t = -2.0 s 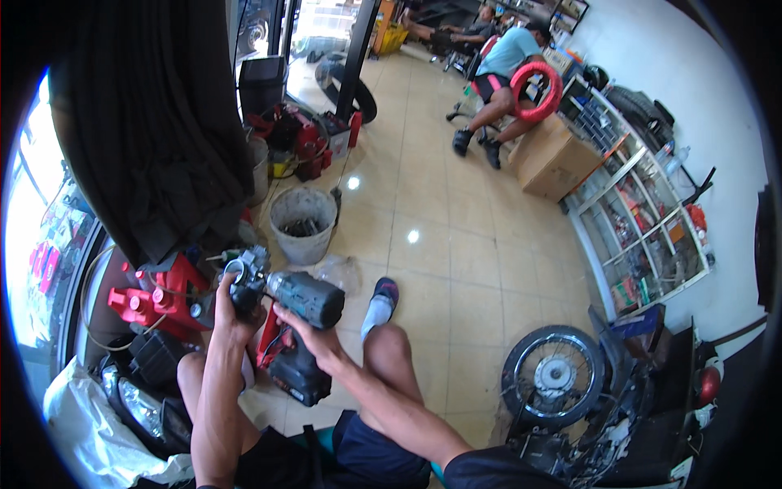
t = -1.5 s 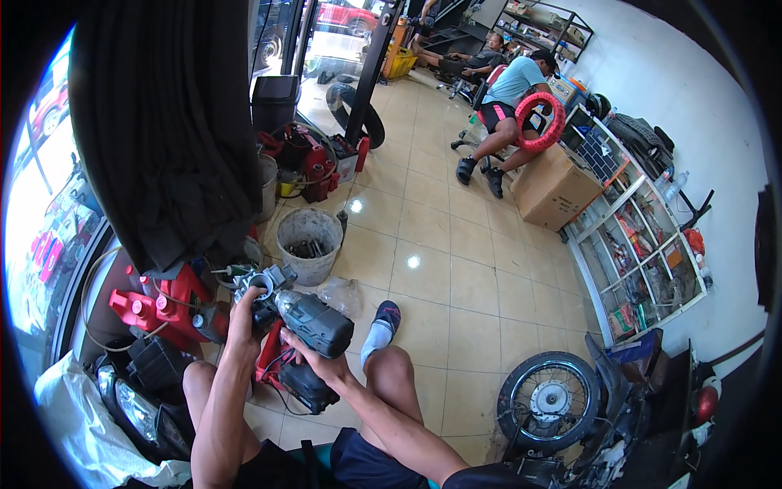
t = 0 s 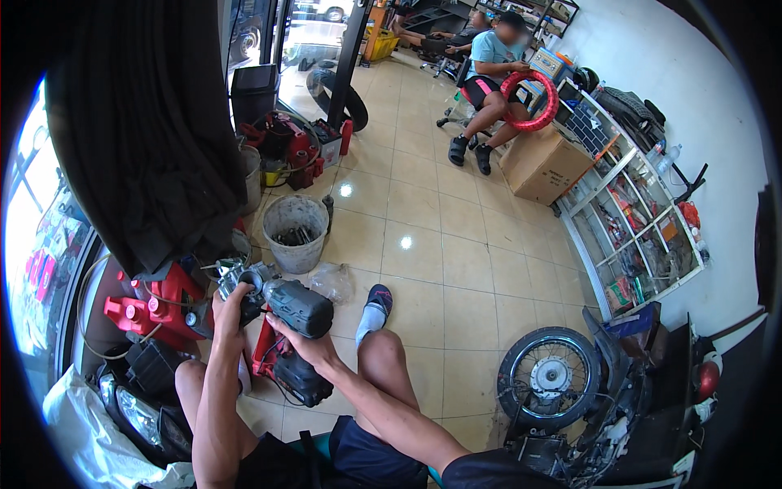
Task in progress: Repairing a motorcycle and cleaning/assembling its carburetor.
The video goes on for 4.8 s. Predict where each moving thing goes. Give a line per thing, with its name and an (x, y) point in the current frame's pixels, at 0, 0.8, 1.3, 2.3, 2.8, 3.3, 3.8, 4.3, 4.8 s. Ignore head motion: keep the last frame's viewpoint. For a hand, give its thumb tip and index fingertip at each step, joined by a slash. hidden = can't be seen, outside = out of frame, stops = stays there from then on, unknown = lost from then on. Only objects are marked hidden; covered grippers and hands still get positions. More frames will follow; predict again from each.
silver metal carburetor: (244, 278) (245, 278) (245, 276) (244, 278) (244, 279) (239, 278) (246, 270) (230, 268) (233, 261)
teal cordless impact driver: (301, 311) (298, 311) (298, 312) (296, 312) (296, 313) (297, 316) (302, 313) (294, 326) (305, 317)
left hand: (246, 285)/(238, 280) (247, 287)/(240, 282) (249, 288)/(242, 283) (250, 288)/(245, 283) (250, 288)/(245, 283) (240, 283)/(238, 280) (247, 282)/(245, 270) (230, 273)/(234, 268) (219, 268)/(235, 267)
right hand: (271, 317)/(274, 309) (268, 317)/(272, 305) (268, 317)/(273, 303) (267, 318)/(273, 305) (266, 318)/(273, 306) (270, 325)/(274, 321) (274, 324)/(271, 316) (265, 340)/(269, 338) (275, 325)/(277, 328)

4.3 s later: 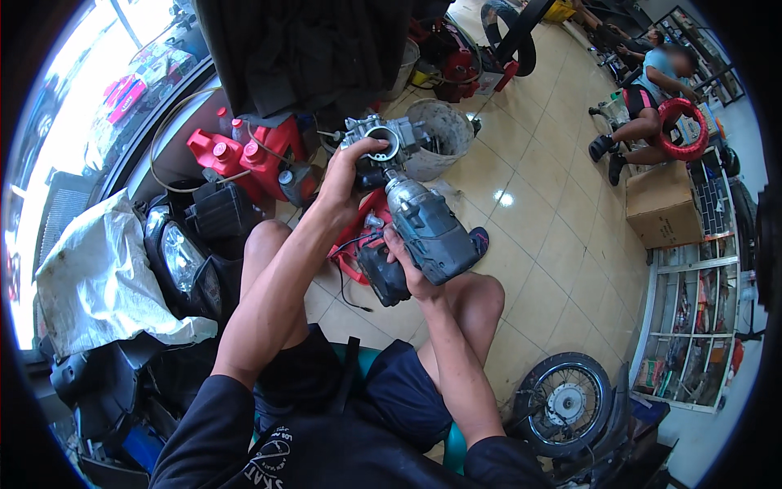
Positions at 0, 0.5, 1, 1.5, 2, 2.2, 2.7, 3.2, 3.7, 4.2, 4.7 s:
silver metal carburetor: (380, 141) (388, 135) (400, 147) (404, 147) (402, 145) (403, 141) (406, 136) (406, 133) stops
teal cordless impact driver: (429, 233) (448, 230) (444, 239) (442, 241) (436, 239) (435, 240) (429, 246) (422, 248) stops
left hand: (382, 145)/(382, 143) (371, 135)/(385, 142) (382, 144)/(401, 156) (388, 147)/(406, 158) (385, 147)/(411, 159) (381, 145)/(411, 155) (377, 141)/(412, 147) (372, 140)/(414, 143) stops
right hand: (388, 234)/(392, 233) (410, 224)/(409, 227) (398, 233)/(402, 225) (395, 234)/(402, 225) (392, 228)/(401, 221) (388, 229)/(397, 220) (382, 230)/(391, 222) (375, 233)/(381, 224) (370, 232)/(373, 224) (365, 240)/(375, 232) (362, 238)/(376, 231)

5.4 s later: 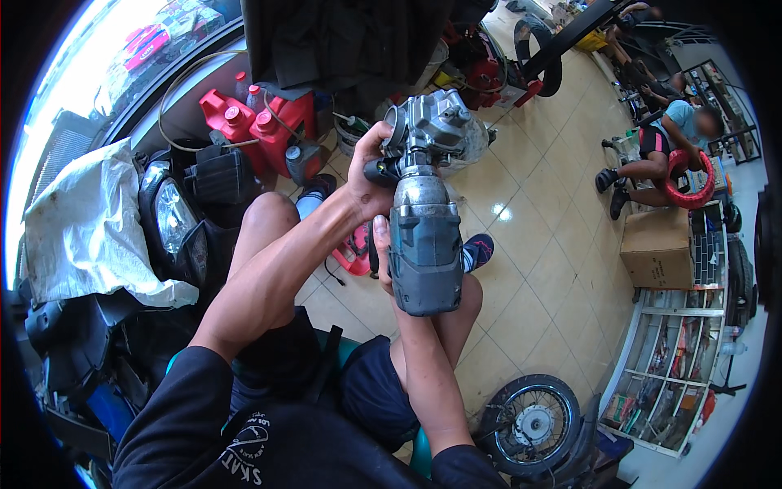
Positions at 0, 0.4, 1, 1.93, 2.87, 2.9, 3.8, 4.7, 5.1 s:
silver metal carburetor: (425, 125) (419, 121) (393, 116) (410, 127) (414, 133) (416, 136) (439, 146) (406, 124) (381, 120)
teal cordless impact driver: (425, 248) (438, 240) (468, 240) (473, 230) (444, 242) (444, 244) (426, 235) (466, 227) (459, 223)
left hand: (392, 125)/(437, 140) (389, 125)/(421, 127) (364, 120)/(412, 129) (405, 152)/(404, 102) (412, 164)/(410, 110) (414, 165)/(414, 112) (414, 173)/(433, 137) (353, 100)/(402, 104) (345, 107)/(399, 98)
right hand: (371, 225)/(389, 214) (393, 224)/(409, 209) (433, 222)/(432, 227) (439, 216)/(437, 215) (396, 229)/(405, 217) (397, 229)/(409, 215) (402, 211)/(426, 193) (434, 203)/(429, 218) (427, 205)/(423, 212)

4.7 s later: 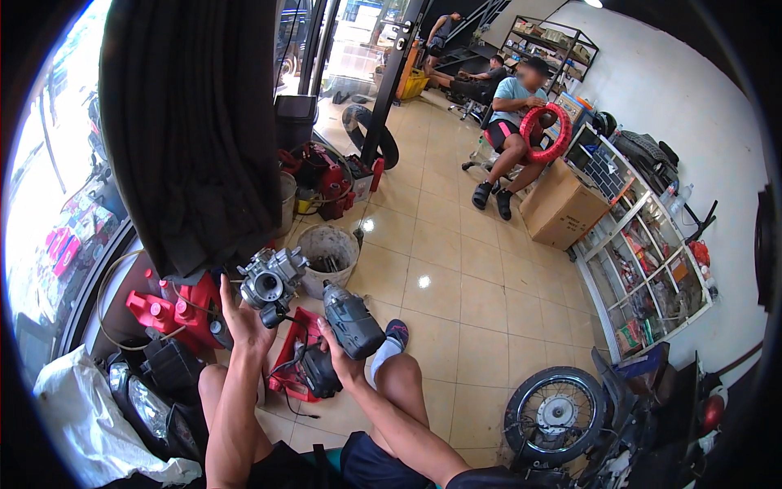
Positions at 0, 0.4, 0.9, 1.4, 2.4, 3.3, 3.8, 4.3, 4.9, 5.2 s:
silver metal carburetor: (271, 279) (255, 283) (268, 285) (265, 280) (278, 289) (289, 287) (290, 289) (283, 292) (286, 289) (289, 289)
teal cordless impact driver: (352, 324) (345, 325) (345, 324) (348, 323) (347, 330) (325, 338) (311, 341) (308, 345) (333, 335) (332, 338)
left hand: (231, 279)/(263, 266) (230, 285)/(260, 261) (243, 283)/(272, 263) (236, 280)/(279, 256) (252, 275)/(285, 272) (277, 280)/(296, 281) (267, 276)/(294, 281) (255, 278)/(282, 279) (264, 276)/(285, 275) (270, 279)/(295, 280)
right hand: (319, 321)/(323, 333) (314, 325)/(316, 331) (316, 325)/(318, 327) (321, 323)/(324, 329) (316, 332)/(321, 342) (294, 346)/(300, 339) (285, 348)/(292, 346) (281, 357)/(285, 342) (301, 344)/(304, 337) (298, 348)/(301, 340)

